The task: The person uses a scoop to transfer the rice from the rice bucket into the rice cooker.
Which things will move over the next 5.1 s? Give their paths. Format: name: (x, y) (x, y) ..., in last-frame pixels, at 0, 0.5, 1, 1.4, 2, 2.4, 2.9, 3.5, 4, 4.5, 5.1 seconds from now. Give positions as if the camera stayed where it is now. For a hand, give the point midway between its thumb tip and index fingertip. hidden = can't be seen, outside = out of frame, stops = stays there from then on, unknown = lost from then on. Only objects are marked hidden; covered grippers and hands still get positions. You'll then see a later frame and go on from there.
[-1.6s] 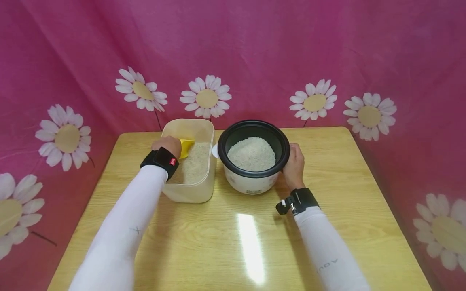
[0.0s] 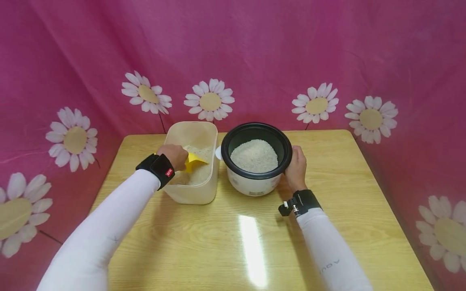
yellow plastic scoop: (193, 161) (187, 172) (190, 174) (192, 174) (194, 170) (195, 167) (197, 164) stops
left hand: (186, 166) (185, 172) (185, 177) (191, 173) (195, 164) unknown

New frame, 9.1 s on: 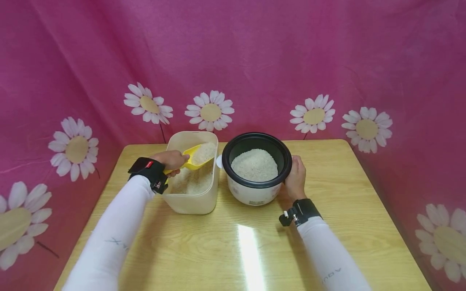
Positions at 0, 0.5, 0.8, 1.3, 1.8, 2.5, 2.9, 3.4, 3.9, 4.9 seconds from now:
yellow plastic scoop: (194, 158) (191, 156) (187, 154) (186, 153) (192, 150) (232, 146) (244, 152) (247, 155) (245, 154) (247, 148)
left hand: (191, 162) (188, 163) (186, 164) (186, 166) (190, 162) (227, 159) (237, 163) (237, 164) (236, 163) (236, 159)

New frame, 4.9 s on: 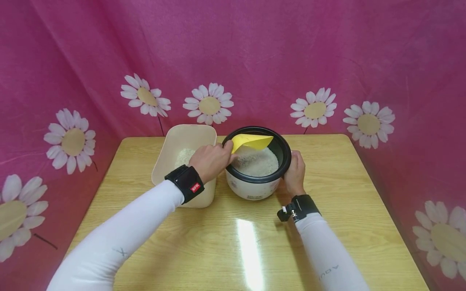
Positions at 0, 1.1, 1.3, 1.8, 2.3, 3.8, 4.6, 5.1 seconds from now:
yellow plastic scoop: (245, 143) (234, 133) (217, 123) (187, 122) (179, 142) (182, 175) (189, 176) (193, 176)
left hand: (234, 154) (223, 143) (210, 132) (183, 134) (174, 151) (175, 175) unknown

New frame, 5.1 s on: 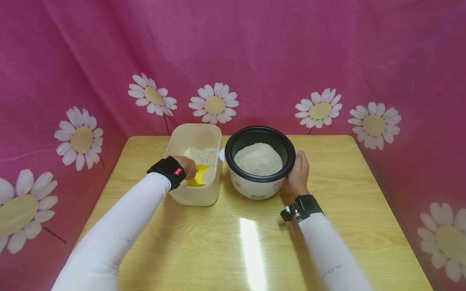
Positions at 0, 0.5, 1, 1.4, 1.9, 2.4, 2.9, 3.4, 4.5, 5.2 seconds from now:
yellow plastic scoop: (198, 175) (201, 174) (202, 171) (201, 168) (200, 167) (200, 166) stops

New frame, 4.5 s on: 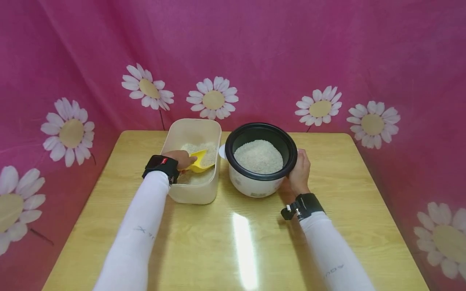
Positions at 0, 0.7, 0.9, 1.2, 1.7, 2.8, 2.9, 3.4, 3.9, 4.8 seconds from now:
yellow plastic scoop: (198, 162) (198, 160) (198, 160) (198, 160) (198, 161) (198, 159) (198, 159) (196, 153) (195, 148) (189, 144)
left hand: (196, 164) (195, 163) (196, 163) (196, 163) (196, 162) (197, 160) (197, 159) (195, 155) (193, 151) (186, 151)

